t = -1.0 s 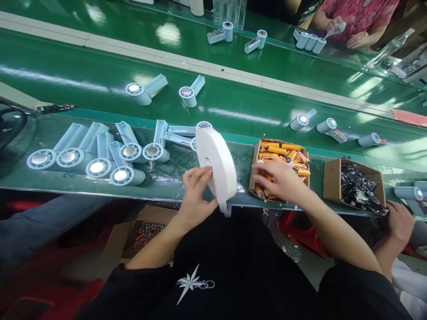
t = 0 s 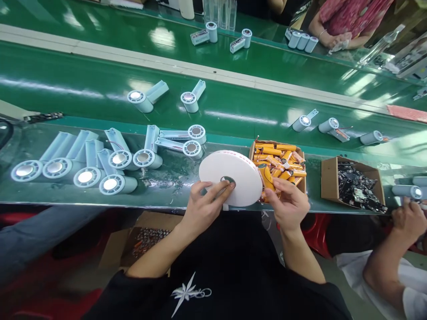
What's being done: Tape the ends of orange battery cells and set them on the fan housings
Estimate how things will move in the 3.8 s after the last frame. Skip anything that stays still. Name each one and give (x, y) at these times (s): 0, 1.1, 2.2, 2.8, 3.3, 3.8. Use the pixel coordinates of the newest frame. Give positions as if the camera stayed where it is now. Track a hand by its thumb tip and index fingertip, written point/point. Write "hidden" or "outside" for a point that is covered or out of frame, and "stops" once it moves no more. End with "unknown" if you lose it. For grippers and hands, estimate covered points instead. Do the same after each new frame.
white foam tape roll: (230, 179) (243, 187) (248, 191) (234, 193) (206, 184) (222, 179)
orange battery cell: (268, 180) (350, 167) (315, 192) (314, 181) hidden hidden
left hand: (216, 191)/(234, 183) (242, 205)/(243, 185) (242, 206)/(257, 201) (228, 208)/(243, 200) (208, 204)/(218, 191) (234, 173)/(238, 167)
right hand: (269, 187)/(274, 184) (320, 171)/(337, 158) (299, 188)/(316, 182) (291, 186)/(309, 173) unknown

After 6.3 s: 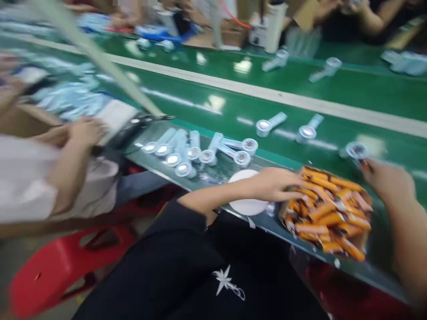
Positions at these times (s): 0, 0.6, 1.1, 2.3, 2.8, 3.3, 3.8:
white foam tape roll: (248, 192) (245, 192) (247, 200) (257, 211) (257, 202) (247, 198) hidden
orange battery cell: (364, 164) outside stops
orange battery cell: hidden hidden (320, 201) (300, 224) (319, 227) (397, 236) outside
light blue fan housing: (356, 154) (395, 171) stops
light blue fan housing: (309, 131) (309, 131) (309, 131) (309, 131) (309, 131) (309, 131) (357, 136)
left hand: (279, 197)/(282, 191) (234, 214)/(246, 198) (240, 229)/(244, 204) (245, 227)/(253, 219) (254, 226)/(262, 214) (239, 223)/(247, 208) (356, 160)/(351, 152)
right hand: (355, 166)/(357, 169) (298, 212)/(299, 211) (316, 207)/(317, 201) (286, 231)/(288, 228) (304, 229)/(308, 217) unknown

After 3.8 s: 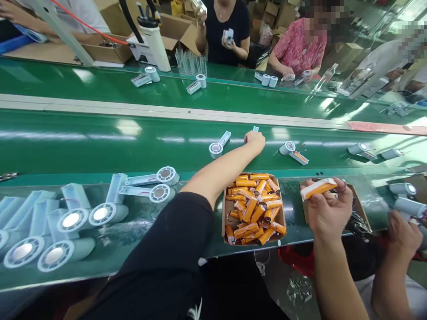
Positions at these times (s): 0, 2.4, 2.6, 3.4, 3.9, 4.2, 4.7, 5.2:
white foam tape roll: hidden (166, 242) (150, 254) (171, 231) (200, 233) (205, 235) (199, 231) (194, 229)
orange battery cell: (319, 188) (307, 158) stops
orange battery cell: hidden hidden hidden (249, 210) (246, 218) (241, 222) (239, 239) (254, 228)
light blue fan housing: (256, 134) (299, 151) stops
left hand: (264, 151)/(260, 146) (162, 275)/(169, 246) (167, 274)/(150, 261) (193, 260)/(174, 235) (193, 259)/(199, 239) (196, 262)/(204, 240) (185, 249)/(203, 238) (219, 246)/(207, 230)
right hand: (312, 191)/(333, 182) (224, 250)/(217, 249) outside/(187, 275) (232, 245)/(228, 234) (250, 233)/(252, 233) (244, 240)/(235, 249) (232, 256)/(235, 224) (244, 229)/(249, 202)

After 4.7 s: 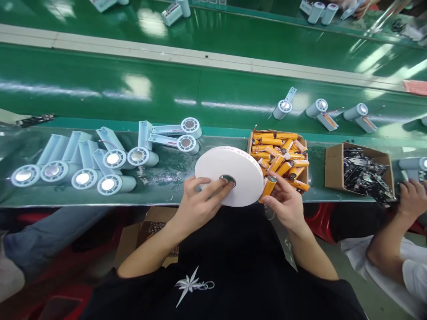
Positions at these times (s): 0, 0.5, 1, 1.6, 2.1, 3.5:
white foam tape roll: (229, 177) (227, 172) (207, 175) (217, 174) (226, 174) hidden
orange battery cell: (268, 187) (288, 179) (343, 180) (380, 200) (336, 119) (314, 125)
light blue fan housing: (284, 106) (284, 106) (284, 106) (306, 106) (287, 129) (301, 126)
left hand: (214, 192)/(231, 184) (246, 192)/(239, 175) (219, 185)/(218, 165) (305, 125)/(298, 118) (292, 127)/(285, 127) (306, 123)/(301, 124)
right hand: (262, 199)/(264, 175) (277, 177)/(279, 156) (337, 181)/(357, 168) (371, 198)/(386, 193) (320, 125)/(324, 112) (301, 136)/(303, 129)

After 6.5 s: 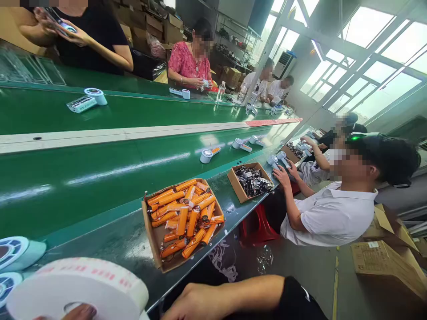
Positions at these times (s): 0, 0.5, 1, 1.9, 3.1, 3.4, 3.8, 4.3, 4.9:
white foam tape roll: hidden hidden (78, 273) (126, 254) (126, 273) (99, 312) (114, 288) stops
orange battery cell: hidden hidden (178, 222) (177, 230) (184, 228) (213, 195) (195, 227) (195, 212) (221, 198)
light blue fan housing: (13, 254) (13, 254) (13, 254) (13, 254) (13, 254) (13, 254) (13, 254) (8, 249) (111, 194)

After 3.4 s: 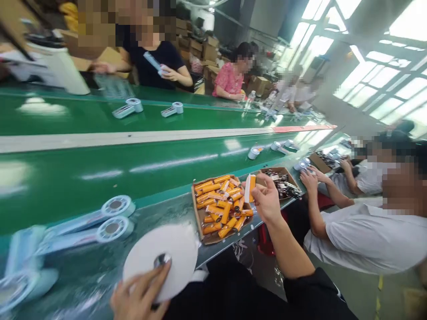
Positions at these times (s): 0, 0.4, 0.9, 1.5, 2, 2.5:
white foam tape roll: (161, 261) (170, 247) stops
orange battery cell: (250, 188) (235, 211) (230, 202) (253, 193) (196, 164) (193, 162)
light blue fan housing: (103, 212) (103, 212) (114, 205) (168, 179) (178, 172) (184, 170)
left hand: (163, 284)/(176, 260) (159, 265)/(159, 242) (132, 198)/(108, 207) (161, 187)/(163, 183) (168, 174)/(175, 174) (175, 173)/(179, 173)
right hand: (256, 184)/(258, 172) (236, 220)/(234, 202) (228, 209)/(228, 200) (251, 197)/(257, 186) (195, 166)/(192, 159) (191, 163)/(186, 157)

